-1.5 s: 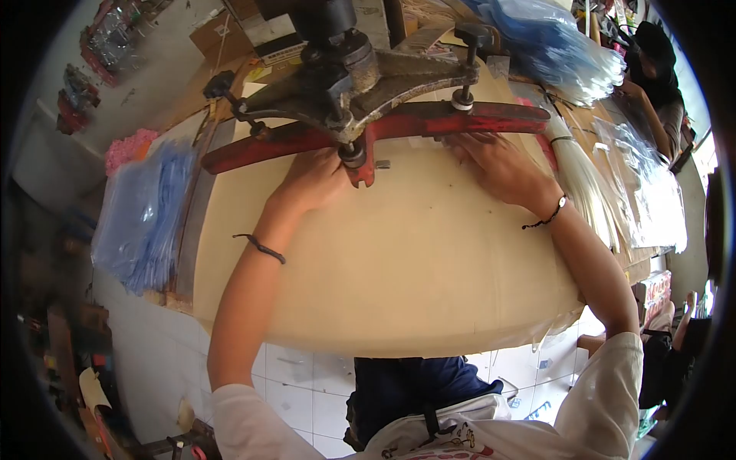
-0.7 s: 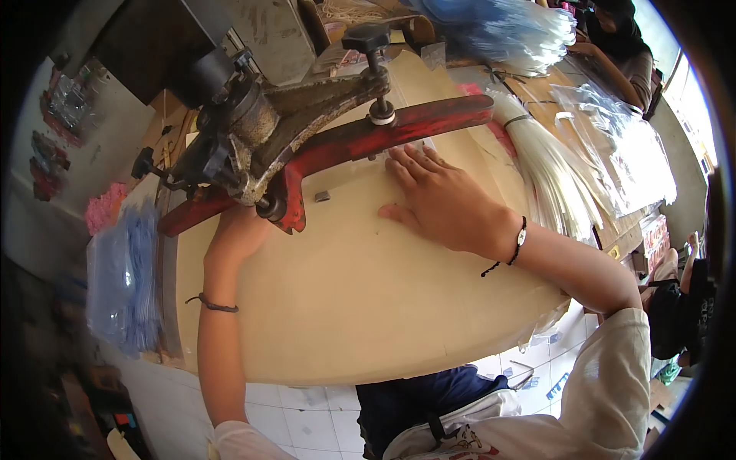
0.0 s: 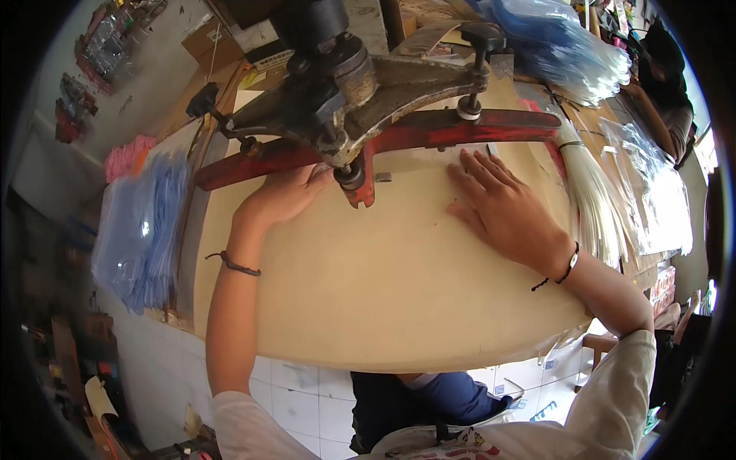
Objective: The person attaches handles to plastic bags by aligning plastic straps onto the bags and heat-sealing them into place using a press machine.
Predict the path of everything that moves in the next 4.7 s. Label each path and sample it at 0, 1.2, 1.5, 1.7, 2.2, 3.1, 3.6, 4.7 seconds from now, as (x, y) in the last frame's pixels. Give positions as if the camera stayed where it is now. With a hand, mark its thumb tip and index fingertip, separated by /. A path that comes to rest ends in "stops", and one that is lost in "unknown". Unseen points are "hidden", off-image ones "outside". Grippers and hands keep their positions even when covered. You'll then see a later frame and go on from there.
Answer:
left hand: (326, 173)/(318, 176) (314, 183)/(314, 179) (305, 178)/(304, 182) (293, 180)/(294, 179) (307, 175)/(309, 174) (318, 223)/(291, 185) (372, 227)/(347, 178) (379, 218)/(358, 183)
right hand: (453, 208)/(460, 167) (465, 207)/(473, 164) (467, 208)/(477, 166) (468, 209)/(478, 166) (474, 207)/(472, 163) (468, 208)/(479, 168) (472, 208)/(474, 165) (468, 204)/(480, 170)

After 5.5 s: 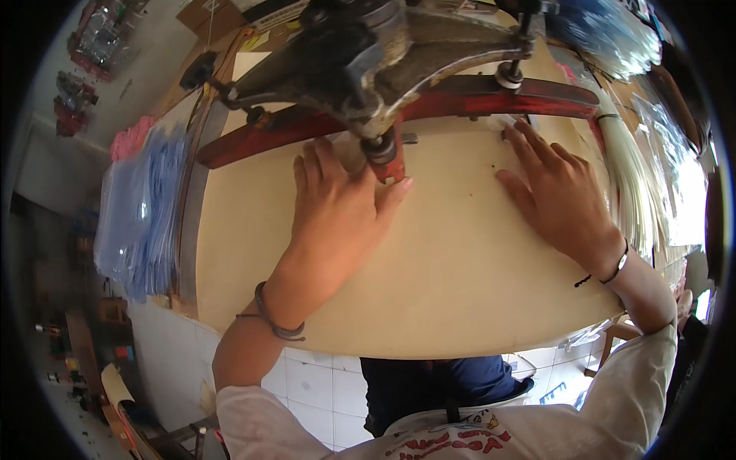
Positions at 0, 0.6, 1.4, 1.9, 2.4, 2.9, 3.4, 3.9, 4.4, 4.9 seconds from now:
left hand: (401, 186)/(374, 147) (403, 187)/(366, 154) (401, 189)/(366, 158) (386, 184)/(378, 141) (390, 188)/(351, 170) (390, 192)/(368, 165) (371, 186)/(348, 185) (377, 188)/(354, 198) (383, 185)/(354, 195) (352, 249)/(363, 215)

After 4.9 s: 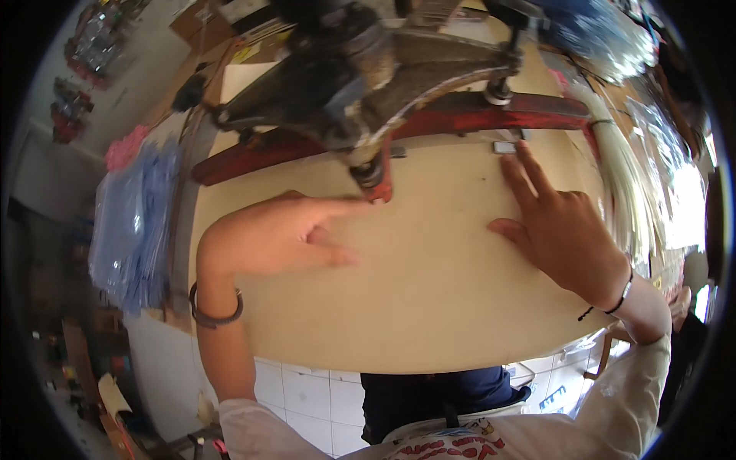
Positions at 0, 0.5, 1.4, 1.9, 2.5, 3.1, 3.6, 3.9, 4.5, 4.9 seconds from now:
clear plastic handle strap: hidden hidden hidden hidden hidden (655, 96) (680, 335) (496, 355) (434, 361) (435, 320)
left hand: (341, 267)/(353, 231) (344, 416)/(425, 373) (376, 394)/(441, 355) (377, 395)/(443, 356) (386, 390)/(442, 352) (400, 385)/(444, 345) (413, 378)/(444, 344) (461, 381)/(476, 338) (445, 361)/(412, 379) (434, 332)/(401, 356)
right hand: (500, 226)/(517, 164) (470, 355)/(497, 335) (594, 98)/(593, 89) (606, 99)/(600, 88) (610, 93)/(602, 79) unknown

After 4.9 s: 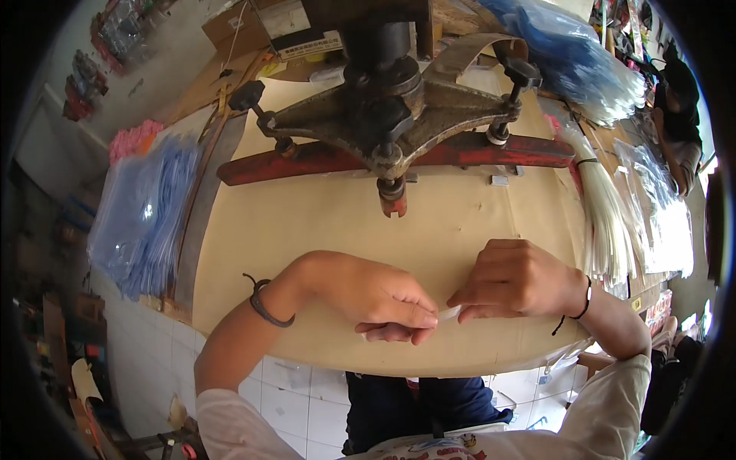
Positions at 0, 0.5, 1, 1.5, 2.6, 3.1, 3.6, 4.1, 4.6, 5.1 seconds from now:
clear plastic handle strap: (437, 316) (419, 295) (411, 262) (409, 245) (412, 253) (411, 241) (414, 235) (412, 235) (410, 234) (421, 215)
left hand: (437, 324)/(406, 348) (381, 318)/(377, 326) (364, 296)/(368, 296) (338, 250)/(349, 244) (345, 232)/(351, 222) (345, 212)/(354, 204) (348, 200)/(348, 199) (351, 199)/(350, 197) (349, 198)/(355, 188) (344, 200)/(362, 179)
right hand: (465, 319)/(459, 301) (470, 292)/(464, 283) (481, 255)/(475, 245) (480, 241)/(473, 233) (469, 234)/(457, 225) (474, 227)/(463, 219) (471, 228)/(459, 219) (469, 228)/(458, 219) (476, 222)/(461, 216) (488, 203)/(478, 196)

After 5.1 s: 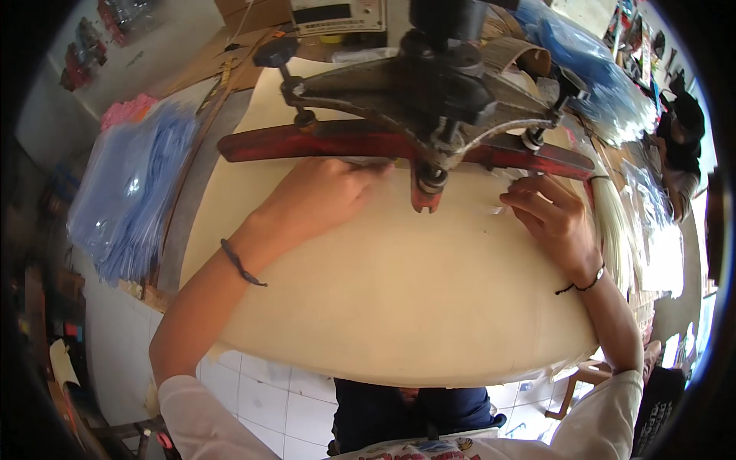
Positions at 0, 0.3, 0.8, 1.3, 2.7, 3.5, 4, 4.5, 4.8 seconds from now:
clear plastic handle strap: (446, 214) (445, 201) (450, 196) (451, 199) (455, 214) stops
left hand: (362, 189)/(384, 168) (353, 193)/(378, 168) (357, 192)/(381, 168) (354, 195)/(375, 175) (353, 201)/(372, 188) (326, 361)/(337, 354) (339, 354)/(335, 351) stops
right hand: (514, 207)/(507, 199) (511, 206)/(508, 197) (507, 199)/(503, 191) (505, 203)/(503, 195) (506, 245)/(508, 243) (491, 294)/(487, 290) stops

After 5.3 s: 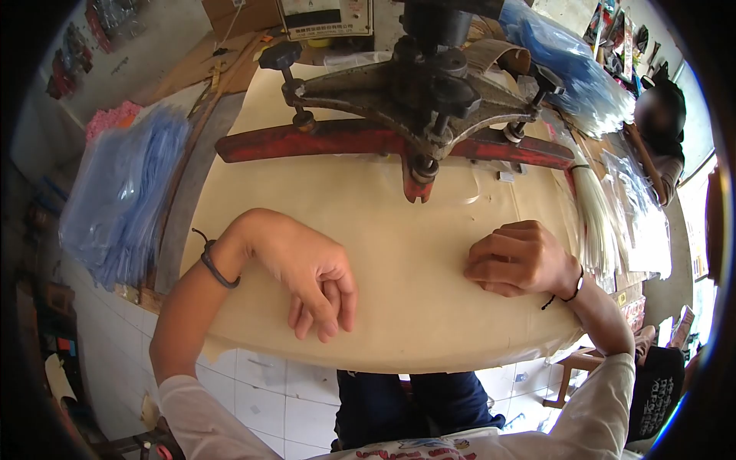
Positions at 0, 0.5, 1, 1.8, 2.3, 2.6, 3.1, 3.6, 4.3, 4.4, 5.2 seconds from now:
left hand: (332, 334)/(338, 330) (336, 337)/(337, 332) (331, 331)/(337, 330) (333, 333)/(337, 330) (336, 332)/(337, 330) (337, 331)/(338, 329) (337, 332)/(338, 328) (342, 323)/(338, 327) (350, 192)/(368, 163) (352, 189)/(365, 160) (367, 189)/(376, 168)
right hand: (480, 275)/(477, 272) (479, 278)/(478, 273) (479, 272)/(476, 268) (481, 270)/(476, 266) (481, 266)/(476, 264) (483, 266)/(477, 265) (483, 260)/(476, 259) (484, 263)/(477, 262) (483, 260)/(476, 259) (480, 257)/(475, 257) (491, 217)/(498, 170)

